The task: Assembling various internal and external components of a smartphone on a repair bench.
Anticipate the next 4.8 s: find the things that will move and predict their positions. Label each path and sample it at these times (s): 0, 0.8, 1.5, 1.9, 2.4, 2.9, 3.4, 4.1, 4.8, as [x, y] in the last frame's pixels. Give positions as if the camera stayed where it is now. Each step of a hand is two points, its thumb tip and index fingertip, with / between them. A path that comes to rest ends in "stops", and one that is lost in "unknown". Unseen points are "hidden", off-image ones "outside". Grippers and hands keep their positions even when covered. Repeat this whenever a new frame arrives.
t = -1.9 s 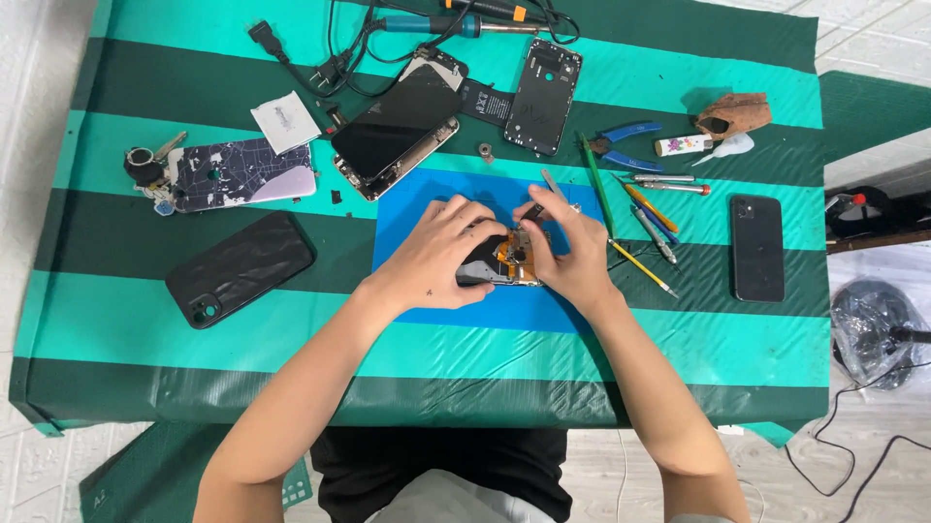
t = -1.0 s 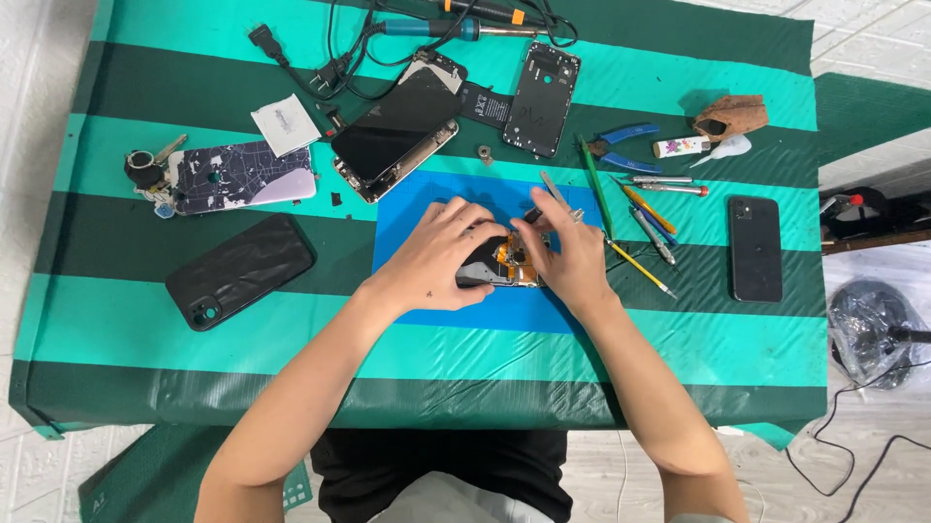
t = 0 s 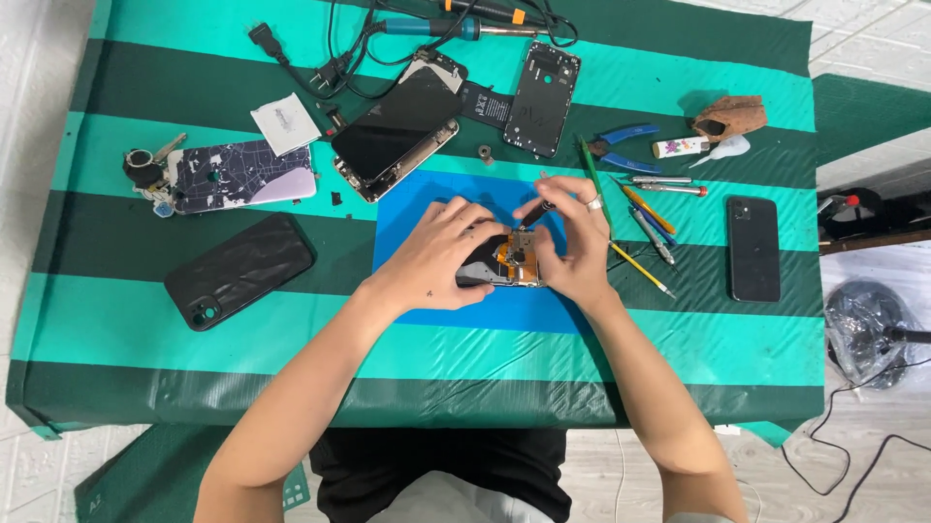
black precision screwdriver: [535, 214] [535, 213] [539, 214] [532, 217] [546, 225] [546, 222] [556, 202] [579, 190] [549, 205]
left hand: [488, 287]/[503, 237] [489, 288]/[503, 236] [486, 287]/[506, 215] [484, 289]/[510, 200] [485, 290]/[509, 203] [488, 287]/[509, 214] [490, 290]/[508, 220] [432, 137]/[454, 142] [489, 204]/[482, 199]
right hand: [534, 219]/[532, 186] [533, 216]/[535, 185] [521, 199]/[514, 187] [526, 241]/[506, 190] [530, 212]/[511, 186] [523, 216]/[512, 175] [542, 200]/[533, 171] [586, 185]/[582, 170] [558, 202]/[549, 184]

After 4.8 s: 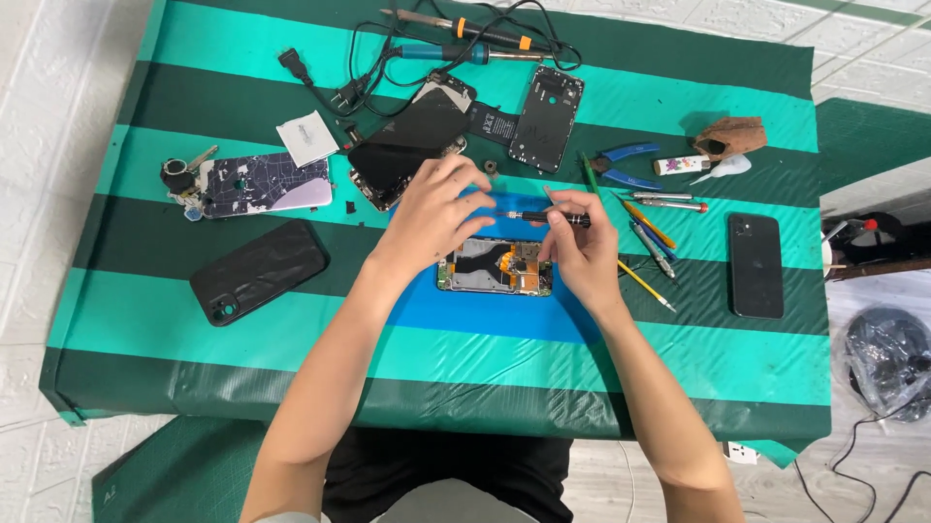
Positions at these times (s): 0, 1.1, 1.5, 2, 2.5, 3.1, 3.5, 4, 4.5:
black precision screwdriver: [550, 216] [585, 215] [574, 235] [568, 225] [564, 223] [571, 218] [585, 215] [581, 216] [578, 219]
small silver metal bracket: hidden hidden hidden hidden hidden [510, 253] [488, 202] [474, 192] [474, 194]
left hand: [493, 214]/[486, 209] [479, 198]/[477, 201] [515, 270]/[511, 249] [519, 275]/[512, 242] [515, 263]/[511, 243] [511, 258]/[509, 253] [492, 195]/[488, 198] [469, 193]/[475, 193] [470, 196]/[470, 197]
right hand: [558, 213]/[550, 196] [591, 202]/[594, 183] [568, 222]/[569, 201] [572, 213]/[570, 195] [572, 204]/[571, 190] [579, 203]/[578, 188] [593, 197]/[591, 185] [588, 198]/[587, 186] [586, 200]/[584, 187]

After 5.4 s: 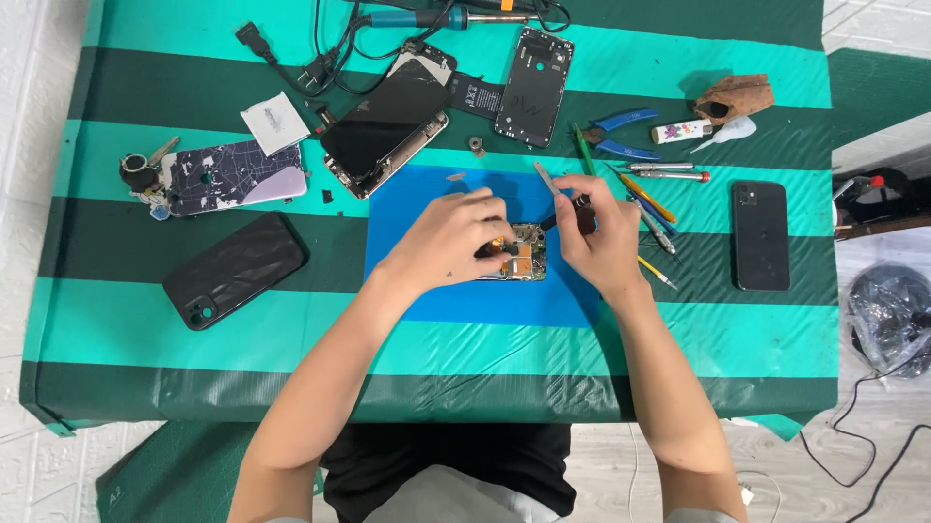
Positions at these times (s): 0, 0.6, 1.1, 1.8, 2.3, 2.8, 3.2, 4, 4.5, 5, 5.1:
black precision screwdriver: [564, 212] [567, 212] [568, 210] [571, 209] [569, 209] [571, 208] [569, 208] [568, 208] [566, 218] [548, 243] [550, 244]
small dark camera module: hidden hidden hidden [484, 180] [445, 204] [445, 202] [445, 202] [445, 202] [445, 202] [445, 202] hidden
left hand: [507, 252]/[500, 245] [512, 241]/[515, 243] [516, 242]/[546, 236] [484, 183]/[485, 166] [445, 204]/[456, 197] [456, 199]/[464, 195] [504, 238]/[505, 242] [493, 241]/[504, 233] [494, 272]/[493, 268] [500, 279]/[495, 256] [497, 282]/[498, 243]
right hand: [564, 196]/[556, 186] [569, 194]/[562, 183] [567, 194]/[560, 184] [578, 186]/[571, 174] [574, 188]/[568, 177] [574, 187]/[569, 177] [573, 189]/[567, 177] [574, 189]/[565, 178] [553, 203]/[546, 197] [527, 225]/[516, 225] [528, 225]/[517, 225]

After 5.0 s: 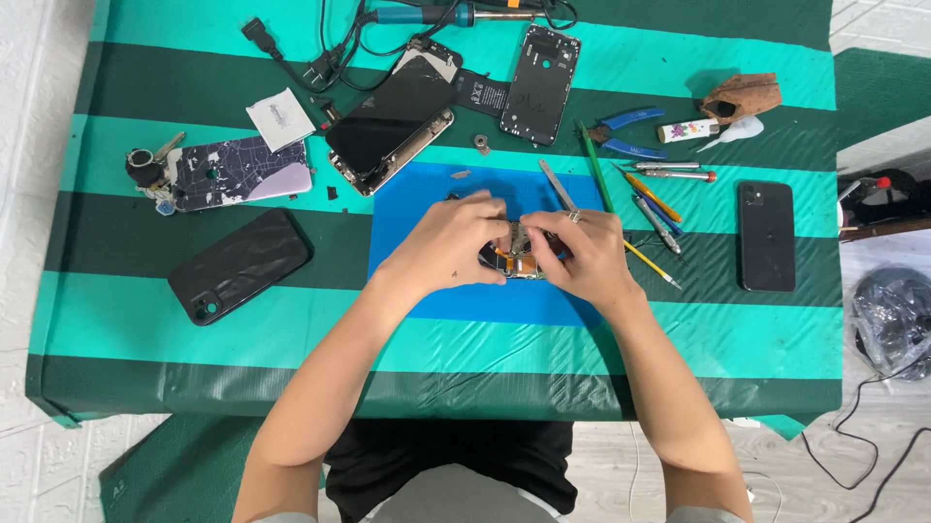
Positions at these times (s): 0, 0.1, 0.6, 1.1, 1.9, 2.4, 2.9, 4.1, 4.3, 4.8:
black precision screwdriver: [554, 241] [555, 241] [553, 239] [553, 238] [542, 235] [542, 232] [533, 236] [538, 234] stops
left hand: [504, 277]/[499, 254] [502, 279]/[503, 240] [504, 277]/[513, 226] [504, 275]/[509, 237] [507, 271]/[501, 243] stops
right hand: [533, 222]/[522, 223] [534, 222]/[522, 223] [532, 223]/[522, 219] [533, 223]/[524, 216] [519, 223]/[519, 215] [523, 232]/[527, 222] [513, 239]/[526, 221] [521, 244]/[534, 223] [526, 235]/[540, 223] [517, 236]/[539, 219]

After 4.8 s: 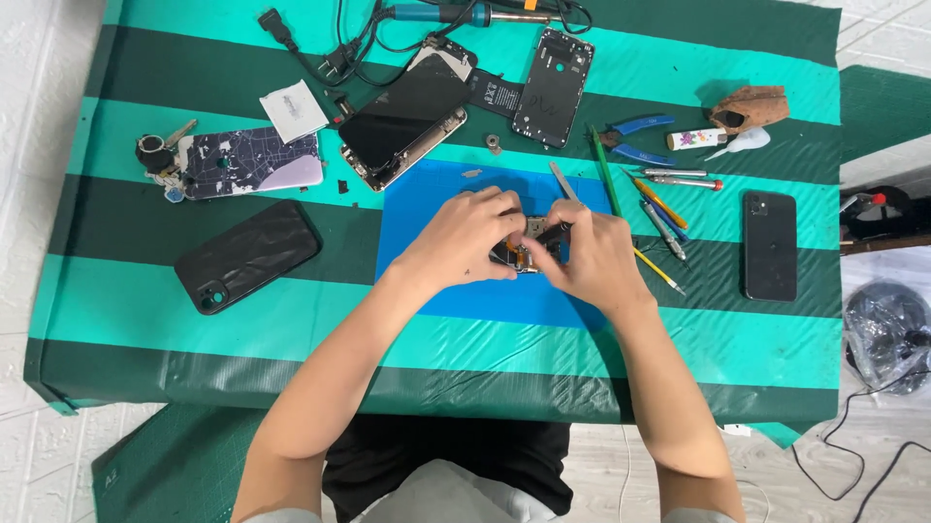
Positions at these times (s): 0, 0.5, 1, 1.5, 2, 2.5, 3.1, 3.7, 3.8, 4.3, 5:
black precision screwdriver: [551, 234] [560, 228] [574, 224] [600, 217] [592, 217] [599, 217] [562, 243] stops
left hand: [514, 273]/[508, 241] [514, 274]/[507, 244] [522, 258]/[510, 245] [448, 159]/[447, 163] [481, 178]/[481, 182] [484, 173]/[485, 181] [524, 281]/[522, 240] [522, 270]/[522, 233] [520, 269]/[521, 233] [517, 262]/[518, 231] [518, 261]/[515, 233]
right hand: [528, 236]/[551, 221] [537, 226]/[555, 218] [549, 221]/[570, 214] [576, 203]/[601, 204] [567, 203]/[589, 204] [574, 205]/[593, 206] [535, 235]/[547, 236] [533, 233]/[546, 234] stops

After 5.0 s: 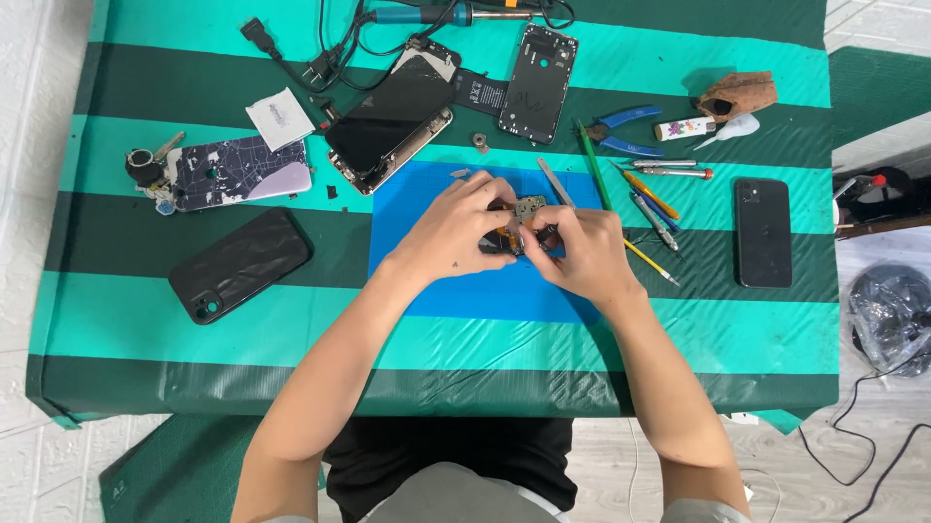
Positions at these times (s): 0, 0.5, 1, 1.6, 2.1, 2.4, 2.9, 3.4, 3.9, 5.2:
right hand: [521, 224]/[536, 226] [522, 224]/[537, 224] [519, 221]/[535, 229] [523, 220]/[543, 227] [521, 219]/[543, 225] [515, 224]/[542, 233] [521, 237]/[534, 240] [526, 229]/[543, 223] [522, 243]/[534, 229] [522, 244]/[535, 226]

